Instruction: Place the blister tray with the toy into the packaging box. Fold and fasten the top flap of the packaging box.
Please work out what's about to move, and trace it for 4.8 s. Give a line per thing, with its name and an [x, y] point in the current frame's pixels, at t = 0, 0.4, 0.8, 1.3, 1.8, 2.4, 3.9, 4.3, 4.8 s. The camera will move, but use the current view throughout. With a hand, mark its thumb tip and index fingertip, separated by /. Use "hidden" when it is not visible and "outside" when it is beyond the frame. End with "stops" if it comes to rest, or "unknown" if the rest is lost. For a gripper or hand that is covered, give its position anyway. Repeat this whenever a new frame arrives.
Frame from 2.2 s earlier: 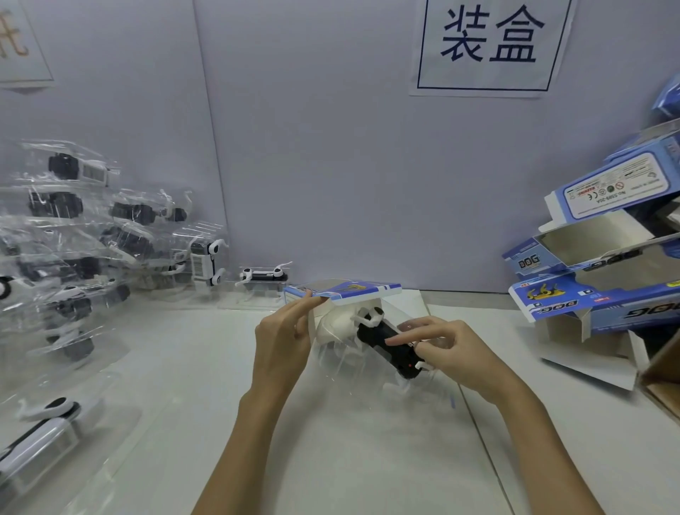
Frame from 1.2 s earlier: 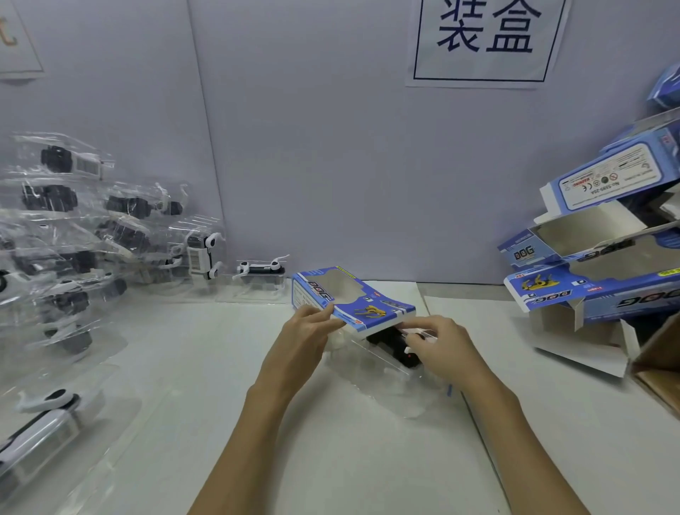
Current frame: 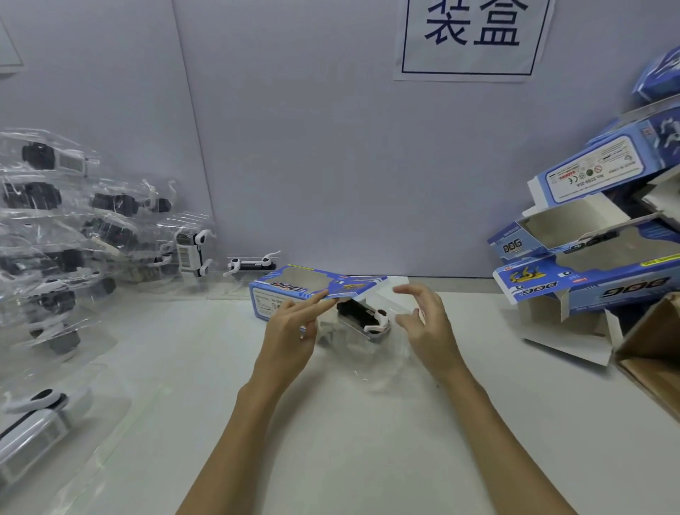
blue DOG packaging box: [310, 295] [324, 300] [349, 319] [362, 319] [382, 322] [384, 308] [378, 339] [374, 328] [345, 321]
clear blister tray with toy dog: [367, 331] [380, 334] [374, 324] [353, 303] [371, 312] [376, 312] [373, 351] [374, 344] hidden
left hand: [304, 320]/[331, 294] [326, 327]/[358, 304] [387, 345]/[410, 323] [335, 309]/[314, 296] [348, 310]/[320, 317] [366, 318]/[342, 280] [355, 285]/[355, 256] [362, 282]/[334, 251] [417, 368]/[383, 276]
right hand: [394, 313]/[391, 293] [415, 317]/[418, 292] [426, 314]/[415, 309] [400, 321]/[390, 320] [478, 267]/[441, 270] [389, 280]/[462, 244] [409, 282]/[398, 266] [411, 269]/[421, 253] [399, 288]/[386, 291]

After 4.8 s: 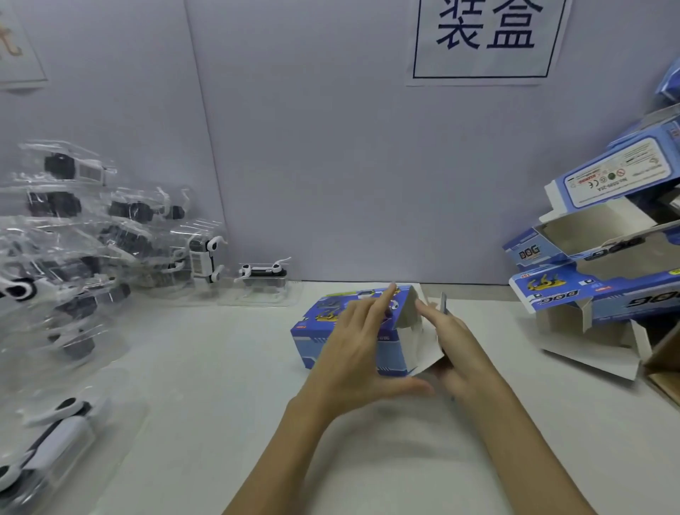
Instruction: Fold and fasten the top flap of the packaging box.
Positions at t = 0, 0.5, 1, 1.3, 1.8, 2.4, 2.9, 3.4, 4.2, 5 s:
blue DOG packaging box: [356, 331] [349, 330] [347, 324] [342, 324] [342, 325] [342, 328] [334, 330] [338, 331] [340, 332] [345, 333]
left hand: [431, 382]/[395, 286] [400, 375]/[372, 281] [397, 360]/[357, 274] [408, 357]/[371, 274] [391, 341]/[385, 335] [416, 372]/[402, 302] [407, 368]/[371, 276] [414, 369]/[378, 280] [415, 367]/[379, 282] [420, 372]/[402, 327]
right hand: [411, 298]/[398, 300] [406, 290]/[390, 275] [413, 286]/[399, 267] [426, 283]/[403, 272] [421, 280]/[396, 274] [402, 293]/[397, 278] [390, 300]/[390, 273] [391, 299]/[389, 273] [398, 298]/[390, 271] [405, 297]/[398, 272]

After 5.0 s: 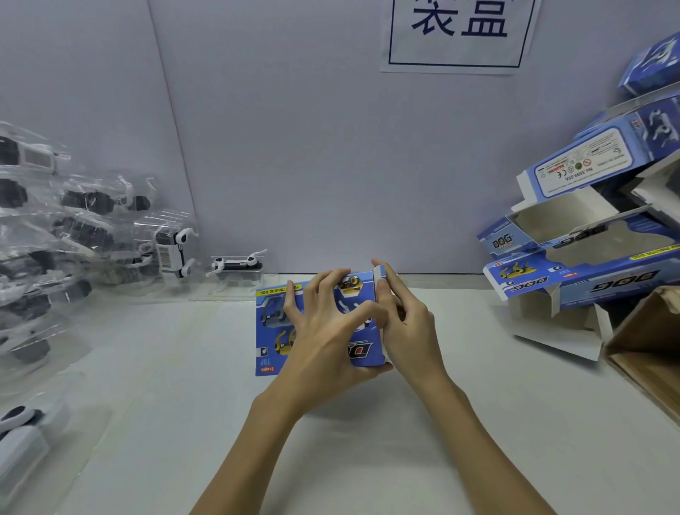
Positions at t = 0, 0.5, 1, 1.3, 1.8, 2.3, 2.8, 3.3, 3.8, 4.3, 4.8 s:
blue DOG packaging box: [321, 324] [318, 325] [317, 328] [314, 327] [313, 322] [310, 315] [313, 314] [351, 306] [330, 297] [332, 302] [355, 292]
clear blister tray with toy dog: hidden hidden hidden hidden hidden hidden hidden hidden [332, 295] [334, 300] [357, 290]
left hand: [396, 361]/[379, 316] [388, 358]/[364, 289] [383, 360]/[365, 291] [379, 359]/[369, 291] [384, 348]/[370, 292] [378, 334]/[360, 288] [377, 336]/[350, 263] [341, 343]/[318, 284] [286, 281]/[296, 280] [287, 278]/[298, 280] [309, 292]/[297, 278]
right hand: [382, 285]/[375, 261] [377, 287]/[375, 256] [377, 290]/[371, 262] [371, 294]/[368, 259] [378, 285]/[364, 261] [362, 294]/[359, 263] [361, 297]/[358, 265] [411, 287]/[385, 294] [385, 286]/[383, 274] [392, 284]/[383, 278] [400, 283]/[399, 279]

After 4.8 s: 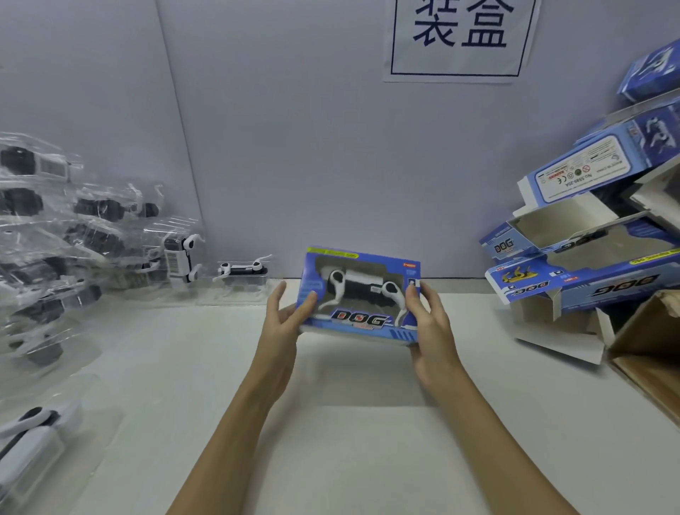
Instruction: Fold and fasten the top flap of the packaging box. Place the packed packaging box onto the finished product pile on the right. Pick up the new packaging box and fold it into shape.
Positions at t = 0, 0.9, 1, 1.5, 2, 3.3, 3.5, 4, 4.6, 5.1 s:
blue DOG packaging box: [359, 296] [337, 297] [334, 313] outside hidden hidden hidden hidden hidden hidden
clear blister tray with toy dog: [361, 294] [336, 297] [335, 314] outside hidden hidden hidden hidden hidden hidden
blue DOG packaging box: [595, 269] [595, 269] [595, 269] [595, 269] [601, 267] [340, 322] [334, 324] [351, 332] [365, 342] [369, 351]
left hand: [315, 297]/[302, 283] [301, 287]/[293, 279] [298, 287]/[302, 283] [264, 291]/[304, 299] [273, 292]/[311, 305] [316, 280]/[286, 262] [306, 278]/[280, 259] [308, 280]/[314, 278] [340, 287]/[320, 275] [358, 307]/[340, 283]
right hand: [404, 288]/[403, 284] [379, 299]/[374, 287] [365, 325]/[362, 317] [617, 258]/[623, 266] [521, 298]/[531, 258] [441, 276]/[429, 283] [456, 291]/[452, 293] [366, 301]/[386, 252] [394, 294]/[405, 258] [384, 310]/[396, 291]

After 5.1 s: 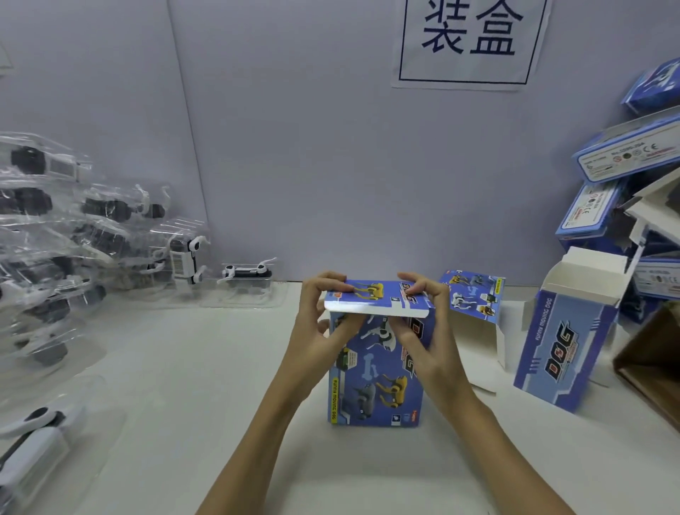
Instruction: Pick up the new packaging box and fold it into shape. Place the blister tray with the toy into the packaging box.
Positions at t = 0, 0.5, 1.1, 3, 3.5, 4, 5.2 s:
blue DOG packaging box: [376, 356] [380, 346] [378, 352] hidden [288, 308] [267, 289] [318, 302]
clear blister tray with toy dog: [32, 450] [32, 450] [32, 450] [32, 450] [118, 272] [326, 355] [375, 401]
left hand: [365, 312]/[347, 287] [373, 313]/[341, 271] [381, 338]/[350, 265] unknown
right hand: [391, 316]/[404, 296] [413, 285]/[410, 275] [408, 281]/[423, 253] [153, 386]/[155, 366] [248, 265]/[251, 255] [377, 338]/[368, 326] [379, 375]/[352, 338]

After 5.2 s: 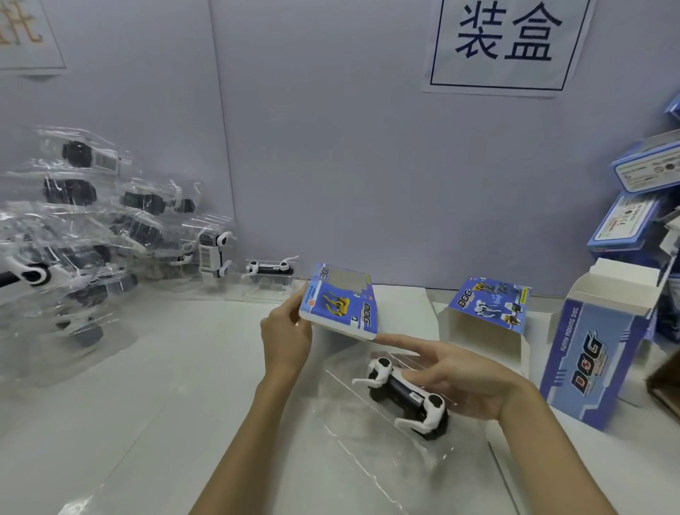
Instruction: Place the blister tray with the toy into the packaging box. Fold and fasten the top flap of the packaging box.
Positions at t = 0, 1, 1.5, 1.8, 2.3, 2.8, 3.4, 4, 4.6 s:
blue DOG packaging box: [340, 303] [371, 313] [376, 319] [346, 321] [388, 316] [375, 341] stops
clear blister tray with toy dog: [402, 401] [379, 368] [381, 370] [350, 299] [378, 315] hidden hidden hidden hidden
left hand: [304, 317]/[318, 284] [335, 329]/[343, 299] [378, 390]/[368, 315] [326, 336]/[320, 306] [392, 354]/[364, 279] [366, 302]/[341, 259] [350, 289]/[356, 285] [358, 281]/[340, 274] [360, 294]/[354, 280]
right hand: [399, 378]/[373, 339] [433, 331]/[425, 320] [419, 334]/[398, 338] [386, 357]/[369, 340] [414, 306]/[424, 306] [399, 305]/[418, 272] [404, 299]/[401, 284] [403, 293]/[415, 273] [404, 298]/[398, 289]

